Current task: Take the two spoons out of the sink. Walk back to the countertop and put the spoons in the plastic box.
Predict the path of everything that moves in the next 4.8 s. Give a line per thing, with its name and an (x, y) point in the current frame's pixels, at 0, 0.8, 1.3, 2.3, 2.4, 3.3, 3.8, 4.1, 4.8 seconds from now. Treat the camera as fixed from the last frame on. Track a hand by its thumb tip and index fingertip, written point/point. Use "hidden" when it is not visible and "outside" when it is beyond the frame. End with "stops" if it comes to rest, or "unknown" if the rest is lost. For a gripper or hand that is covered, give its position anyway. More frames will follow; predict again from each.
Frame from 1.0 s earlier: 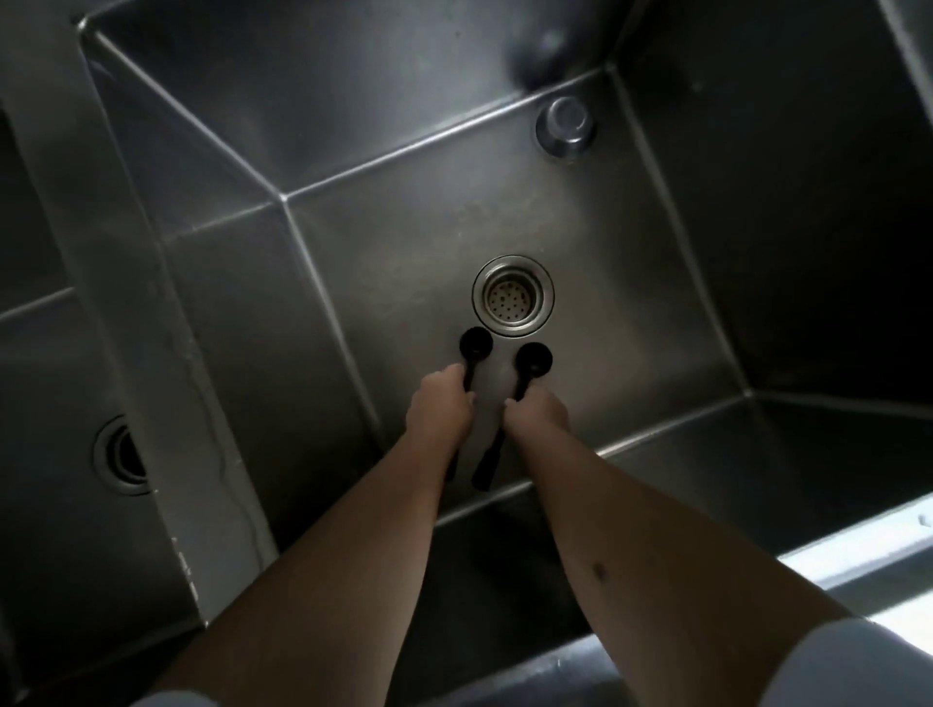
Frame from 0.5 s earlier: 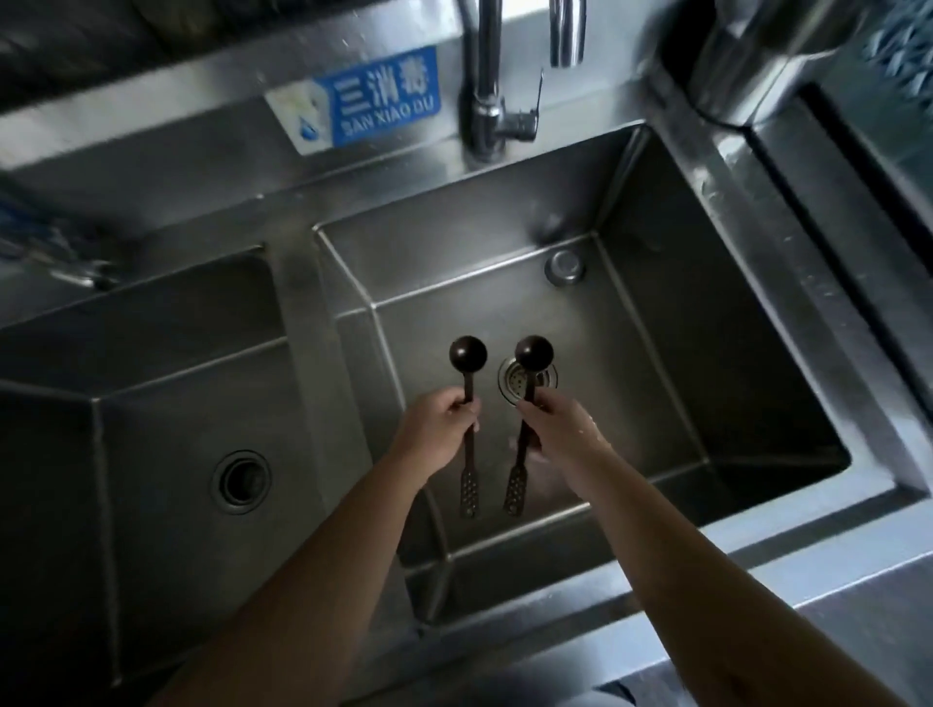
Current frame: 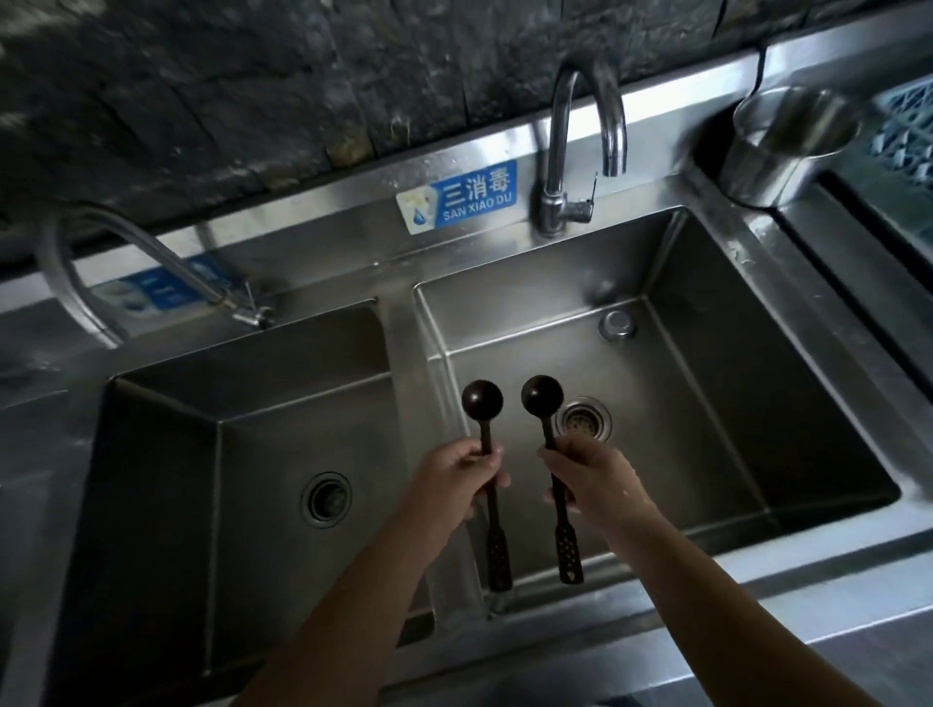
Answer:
dark long-handled measuring spoon: (490, 485) outside outside hidden hidden hidden hidden hidden hidden
dark long-handled measuring spoon: (555, 480) outside outside hidden hidden hidden hidden hidden hidden
left hand: (497, 453)/(506, 454) outside outside unknown
right hand: (543, 454)/(539, 462) outside unknown

